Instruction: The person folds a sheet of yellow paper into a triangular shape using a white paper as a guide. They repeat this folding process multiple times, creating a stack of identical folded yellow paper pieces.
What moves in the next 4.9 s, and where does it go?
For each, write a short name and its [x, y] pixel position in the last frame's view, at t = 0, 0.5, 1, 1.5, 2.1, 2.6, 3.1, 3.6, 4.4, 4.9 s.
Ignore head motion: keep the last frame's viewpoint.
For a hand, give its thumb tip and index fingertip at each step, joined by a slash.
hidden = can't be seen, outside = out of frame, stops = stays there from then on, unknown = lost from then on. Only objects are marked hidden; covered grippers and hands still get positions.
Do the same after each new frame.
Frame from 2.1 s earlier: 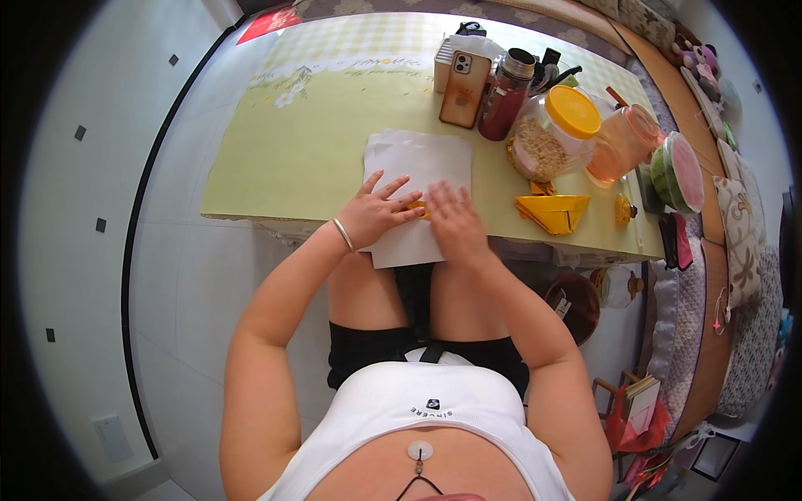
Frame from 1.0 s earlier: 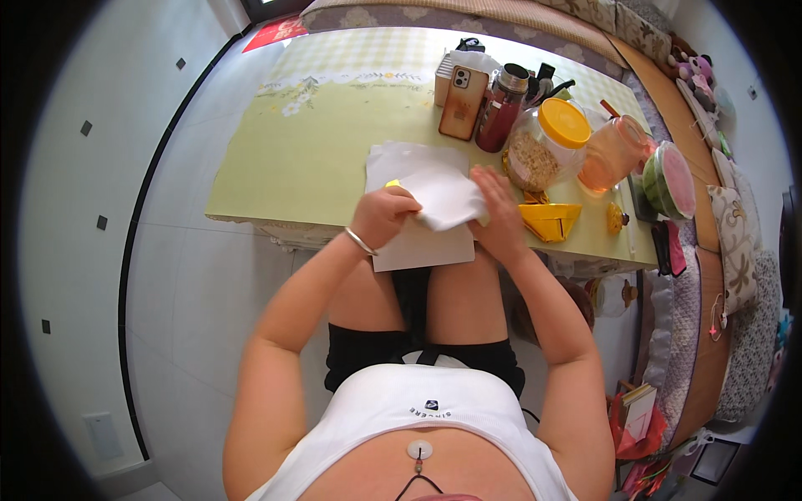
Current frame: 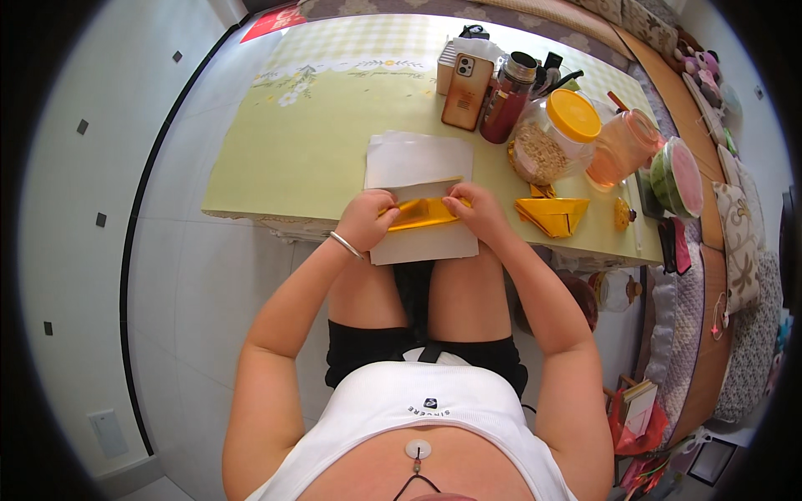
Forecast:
gold foil paper sheet: [421, 209] [417, 201] [414, 200] [415, 196] [418, 196] [403, 194] [399, 193] [392, 199] [404, 202] [407, 201]
left hand: [397, 215]/[392, 214] [402, 208]/[394, 180] [433, 250]/[419, 202] [426, 265]/[420, 211] [384, 203]/[386, 190] [411, 209]/[402, 212] [405, 210]/[398, 216] [364, 221]/[368, 209] [380, 230]/[385, 220] [377, 209]/[370, 209]
right hand: [444, 204]/[449, 204] [434, 187]/[445, 185] [446, 180]/[456, 184] [414, 225]/[420, 185] [453, 218]/[451, 212] [424, 212]/[428, 185] [408, 246]/[414, 203] [411, 262]/[396, 225] [411, 230]/[417, 219] [405, 220]/[415, 219]

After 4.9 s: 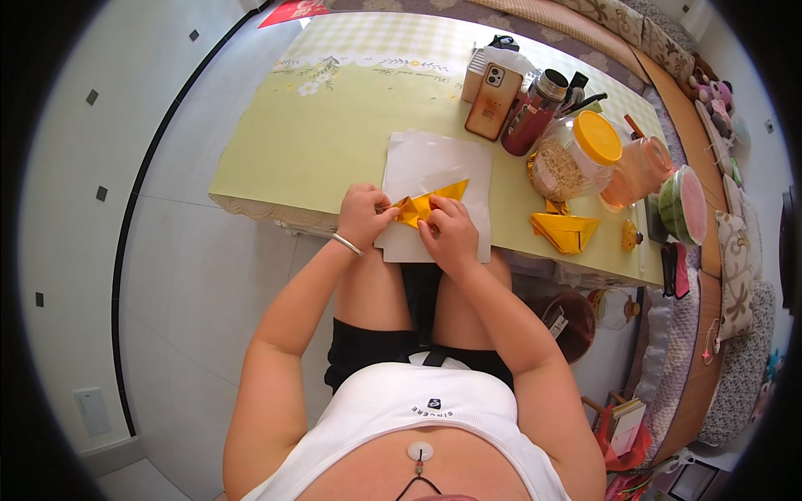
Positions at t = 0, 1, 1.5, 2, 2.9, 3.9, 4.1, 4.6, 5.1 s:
left hand: [393, 209]/[386, 208] [408, 235]/[413, 233] [388, 223]/[383, 221] [392, 205]/[382, 207] [382, 201]/[376, 200] [407, 211]/[404, 196] [405, 205]/[396, 181] [405, 227]/[409, 203] [387, 202]/[385, 196]
right hand: [421, 223]/[431, 223] [424, 241]/[435, 220] [420, 232]/[429, 229] [422, 223]/[431, 224] [425, 221]/[413, 202] [453, 191]/[446, 161] [453, 183]/[431, 152] [458, 210]/[447, 188] [466, 198]/[460, 180]

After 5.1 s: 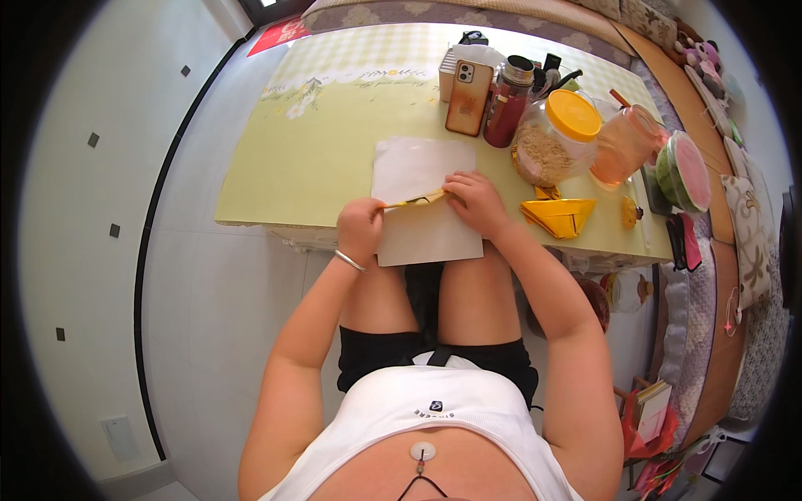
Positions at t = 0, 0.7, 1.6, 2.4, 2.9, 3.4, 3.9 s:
gold foil paper sheet: [416, 200] [435, 206] [554, 213] [550, 215] [551, 215] [555, 216] [561, 218]
left hand: [379, 211]/[376, 205] [386, 211]/[388, 201] [528, 214]/[529, 210] [535, 270]/[545, 221] [531, 276]/[543, 221] [529, 274]/[542, 220] [534, 266]/[543, 214]
right hand: [455, 197]/[446, 181] [483, 220]/[479, 211] [584, 208]/[583, 200] [546, 234]/[556, 207] [564, 222]/[576, 200] [574, 189]/[576, 196] [575, 205]/[577, 200]

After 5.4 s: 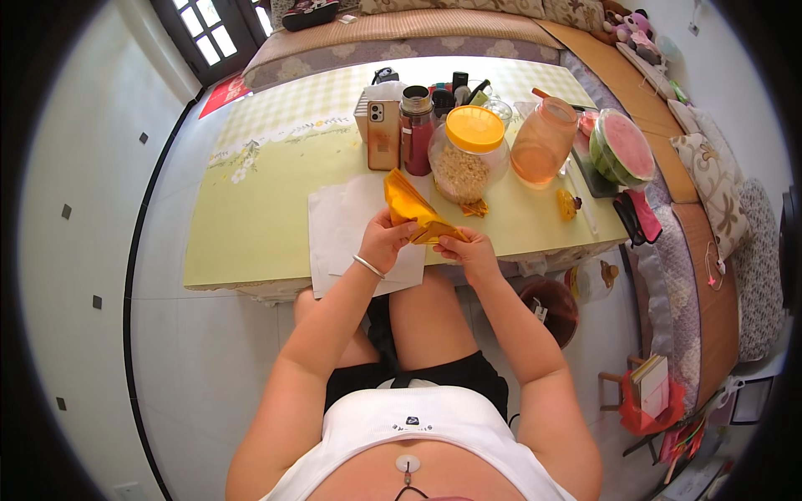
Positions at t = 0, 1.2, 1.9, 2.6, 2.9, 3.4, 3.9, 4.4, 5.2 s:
small stack of folded gold papers: [416, 213] [401, 223] [404, 228] [388, 215] [380, 225] [376, 224] [382, 223] [368, 219] hidden
thick stack of folded gold papers: [474, 208] [474, 208] [474, 208] [451, 172] [474, 185] [465, 187] [418, 203] [390, 214] [389, 212]
clear jar of oats with yellow lid: [467, 155] [465, 157] [522, 172] [526, 180] stops
left hand: [413, 225]/[412, 208] [392, 215]/[392, 211] [392, 220]/[394, 217] [376, 209]/[380, 204] [371, 221]/[376, 213] [369, 219]/[374, 214] [376, 220]/[384, 208] [369, 212]/[373, 198] [362, 211]/[361, 190]
right hand: [441, 237]/[440, 230] [451, 145]/[487, 94] [512, 155]/[539, 115] [456, 184]/[462, 174] [468, 189]/[480, 182] [464, 187]/[471, 186] [416, 211]/[423, 195] [393, 222]/[389, 205] [388, 217]/[392, 206]

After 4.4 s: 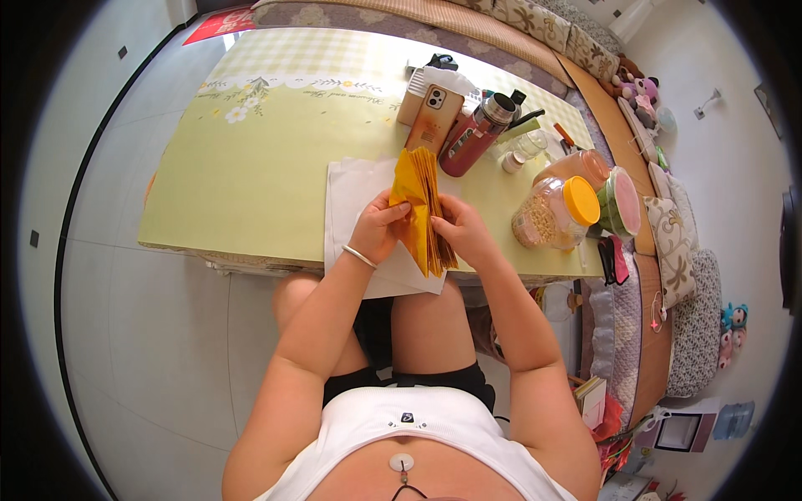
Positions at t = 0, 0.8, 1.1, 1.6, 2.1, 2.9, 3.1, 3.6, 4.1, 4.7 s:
left hand: [408, 203]/[412, 188] [404, 200]/[398, 175] [415, 214]/[419, 188] [414, 223]/[414, 202] [401, 216]/[403, 198] stops
right hand: [428, 219]/[424, 200] [427, 213]/[429, 202] [426, 217]/[432, 199] [423, 229]/[467, 180] [450, 233]/[459, 215] [453, 236]/[458, 224] [452, 245]/[459, 229] [457, 240]/[464, 224] [439, 250]/[454, 226] [450, 237]/[458, 223]

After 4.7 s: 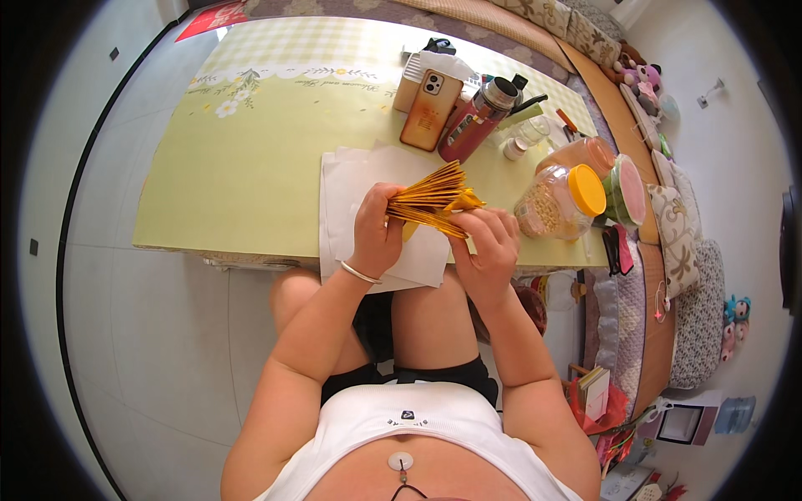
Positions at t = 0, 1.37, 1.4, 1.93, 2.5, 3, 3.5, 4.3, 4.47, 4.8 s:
right hand: [451, 229]/[458, 215] [453, 231]/[467, 211] [454, 231]/[467, 211] [463, 236]/[473, 212] [457, 235]/[474, 219] [454, 234]/[472, 221] [464, 233]/[474, 218] [460, 239]/[462, 223] [454, 236]/[462, 221] [443, 213]/[475, 169]

